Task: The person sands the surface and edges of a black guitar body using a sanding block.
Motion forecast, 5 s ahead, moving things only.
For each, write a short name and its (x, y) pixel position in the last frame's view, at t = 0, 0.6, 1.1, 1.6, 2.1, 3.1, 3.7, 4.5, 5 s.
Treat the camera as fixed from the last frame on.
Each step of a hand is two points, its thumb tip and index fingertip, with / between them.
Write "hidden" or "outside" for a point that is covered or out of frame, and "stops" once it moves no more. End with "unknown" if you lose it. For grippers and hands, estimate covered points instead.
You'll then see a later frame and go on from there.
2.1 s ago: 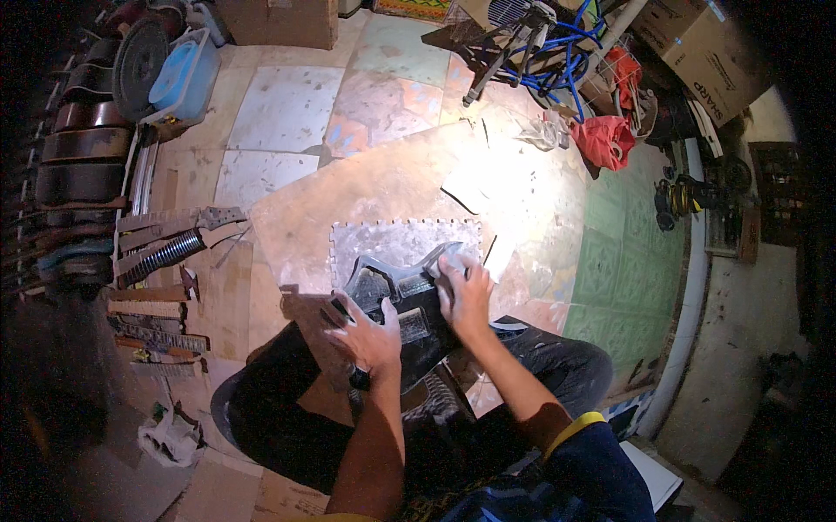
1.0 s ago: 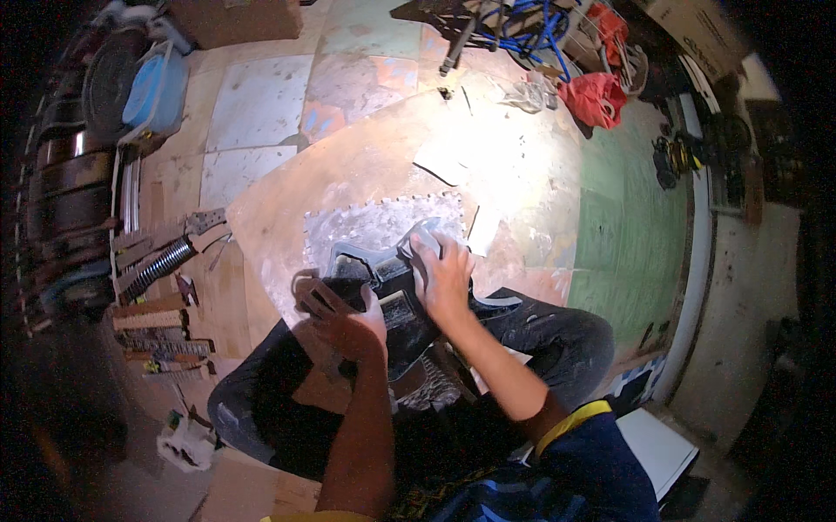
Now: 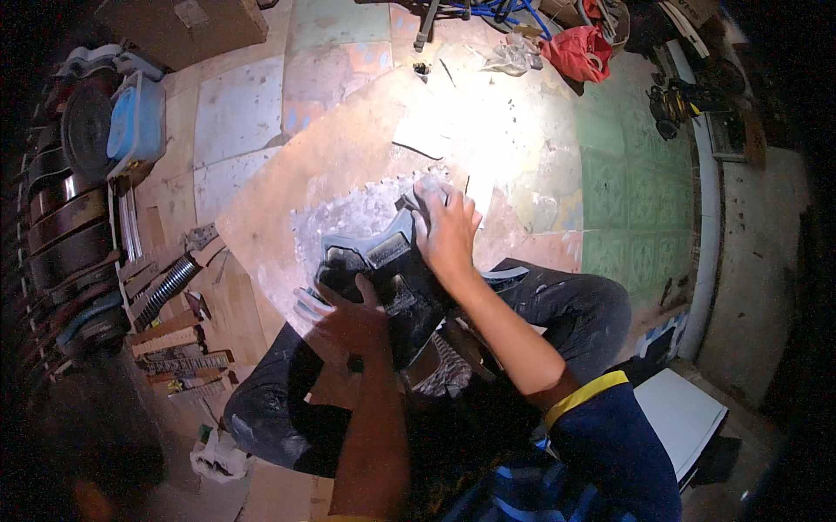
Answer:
black guitar body: (389, 281) (394, 283) (393, 285) (394, 287) (395, 287) (397, 288) (397, 280) (395, 283) (419, 295)
sanding block: (421, 197) (429, 192) (430, 214) (425, 222) (412, 204) (417, 220) (431, 162) (546, 222) (535, 242)
left hand: (357, 277)/(312, 280) (360, 278)/(310, 280) (363, 277)/(308, 277) (365, 275)/(311, 275) (366, 277)/(314, 278) (366, 277)/(316, 280) (359, 267)/(310, 269) (429, 258)/(393, 219) (471, 234)/(452, 208)
right hand: (415, 230)/(411, 202) (423, 219)/(426, 192) (429, 224)/(428, 198) (430, 239)/(422, 212) (423, 232)/(412, 203) (421, 238)/(415, 215) (429, 174)/(431, 146) (541, 234)/(553, 201) (561, 222)/(527, 216)

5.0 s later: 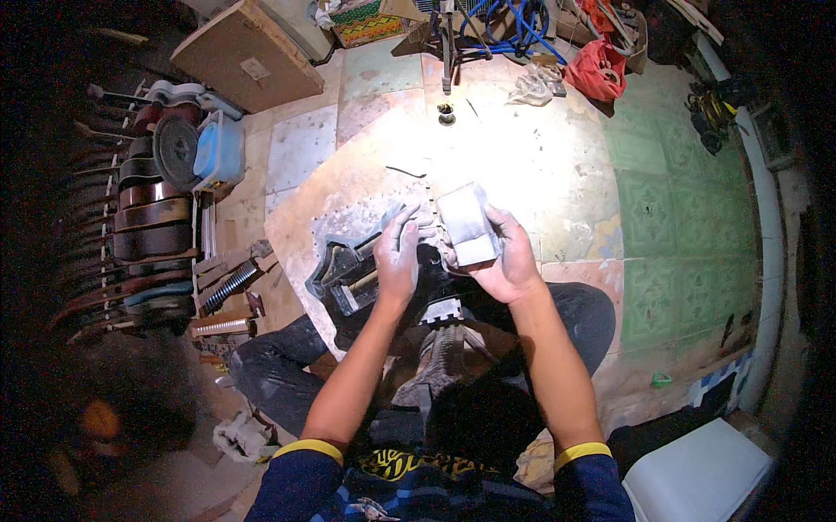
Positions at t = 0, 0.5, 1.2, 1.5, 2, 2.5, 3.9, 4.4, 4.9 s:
black guitar body: (379, 277) (365, 273) (381, 279) (374, 281) (360, 286) (360, 288) (360, 288) (374, 283) (370, 281)
sanding block: (466, 224) (432, 271) (408, 203) (408, 205) (375, 262) (366, 243) (373, 260) (406, 220) (414, 261)
left hand: (420, 226)/(411, 208) (415, 274)/(408, 245) (342, 281)/(315, 277) (346, 283)/(319, 278) (350, 280)/(323, 274) (351, 281)/(322, 275) (349, 280)/(320, 274) (351, 282)/(323, 276) (356, 278)/(320, 269)
right hand: (489, 203)/(457, 202) (429, 255)/(417, 249) (405, 216)/(408, 192) (402, 223)/(404, 200) (379, 264)/(366, 245) (379, 259)/(362, 240) (382, 277)/(364, 255) (413, 232)/(407, 208) (417, 273)/(407, 250)

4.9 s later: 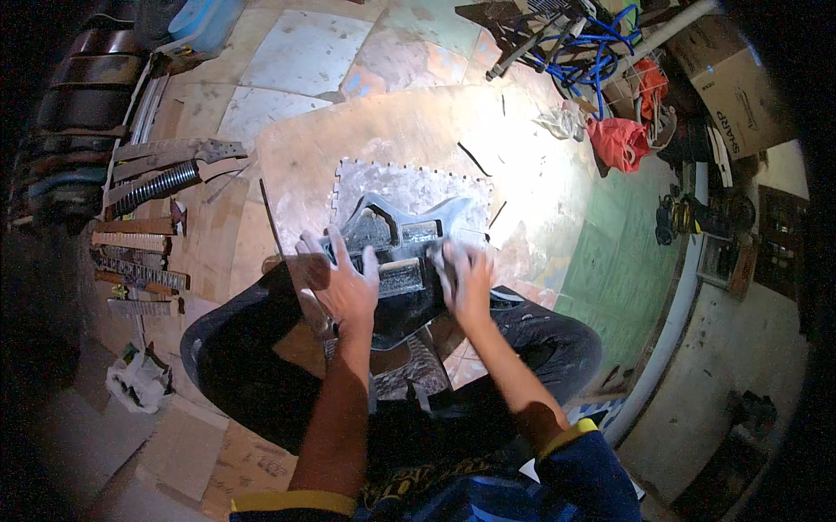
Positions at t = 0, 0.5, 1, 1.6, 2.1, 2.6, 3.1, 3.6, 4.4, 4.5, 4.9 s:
sanding block: (447, 257) (451, 222) (447, 207) (447, 256) (465, 198) (535, 223) (571, 256) (570, 255) (458, 193) (484, 197) (497, 212)
left hand: (367, 249)/(326, 224) (385, 257)/(343, 223) (390, 255)/(343, 220) (389, 255)/(343, 221) (388, 257)/(341, 221) (385, 253)/(341, 221) (454, 229)/(423, 186) (472, 278)/(468, 234) (376, 261)/(334, 230) stops
right hand: (442, 269)/(446, 245) (443, 240)/(449, 214) (447, 230)/(454, 206) (447, 269)/(449, 244) (461, 207)/(476, 189) (527, 227)/(546, 209) (568, 255)/(583, 238) (564, 255)/(581, 237) (455, 197)/(467, 179) (472, 196)/(485, 186) (491, 211)/(509, 197)

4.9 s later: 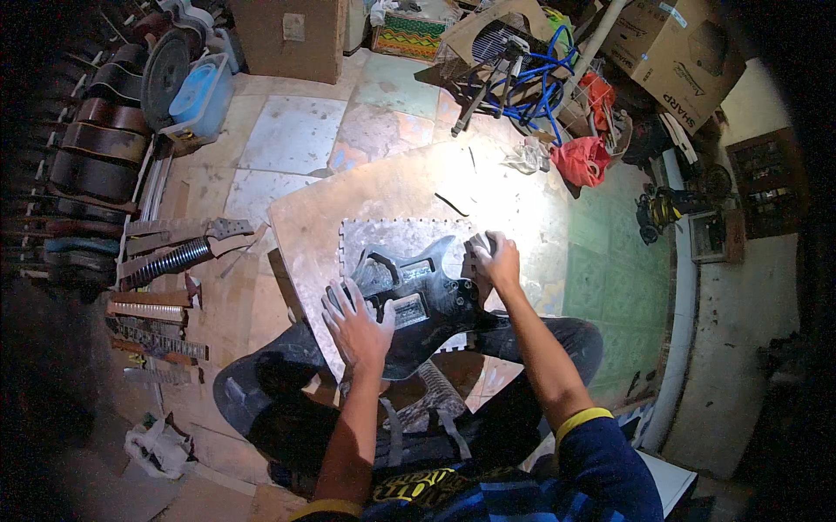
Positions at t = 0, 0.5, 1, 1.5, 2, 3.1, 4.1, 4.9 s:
sanding block: (479, 247) (445, 307) (442, 279) (438, 291) (440, 311) (425, 291) (429, 303) (419, 281)
left hand: (387, 305)/(345, 281) (374, 299)/(345, 279) (384, 304)/(363, 285) stops
right hand: (474, 247)/(487, 232) (444, 317)/(443, 295) (440, 292)/(442, 267) (439, 307)/(439, 286) (435, 321)/(434, 302) (426, 305)/(424, 287) (431, 316)/(428, 298) (421, 299)/(420, 281)

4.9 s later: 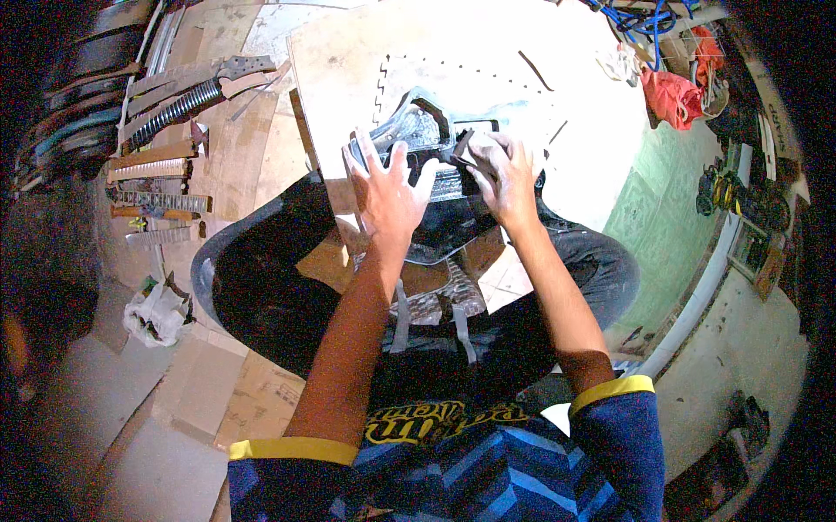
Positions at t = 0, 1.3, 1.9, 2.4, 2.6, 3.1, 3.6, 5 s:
sanding block: (474, 149) (504, 178) (503, 201) (508, 142) (507, 198) (505, 142) (508, 197) (492, 186)
right hand: (470, 170)/(476, 149) (492, 187)/(507, 173) (493, 201)/(505, 187) (502, 153)/(514, 137) (499, 210)/(512, 192) (501, 159)/(515, 141) (497, 198)/(508, 183) (481, 204)/(491, 184)

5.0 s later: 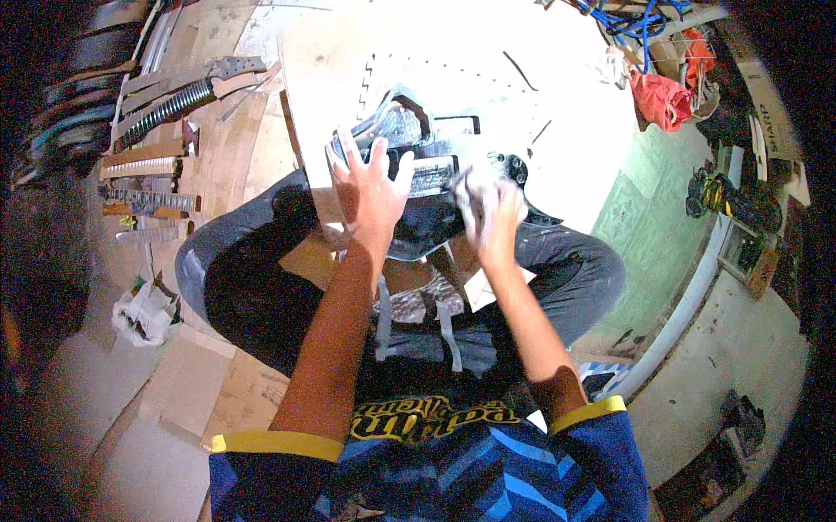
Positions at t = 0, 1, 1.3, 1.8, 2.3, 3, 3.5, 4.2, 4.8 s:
black guitar body: (431, 171) (430, 174) (429, 167) (425, 164) (409, 159) (441, 170) (440, 174) (437, 177) (435, 180)
sanding block: (475, 184) (582, 188) (578, 186) (576, 189) (575, 190) (551, 182) (479, 149) (466, 146) (476, 154)
left hand: (407, 158)/(380, 141) (449, 142)/(419, 91) (500, 240)/(514, 190) (469, 228)/(477, 164) (371, 150)/(357, 113) (399, 185)/(363, 169) (380, 162)/(355, 166) (386, 163)/(367, 160) (386, 163)/(369, 165)
right hand: (464, 202)/(475, 181) (576, 189)/(598, 175) (571, 186)/(587, 177) (568, 191)/(588, 179) (568, 191)/(586, 177) (543, 183)/(560, 167) (470, 165)/(484, 131) (461, 156)/(465, 129) (475, 169)/(473, 139)

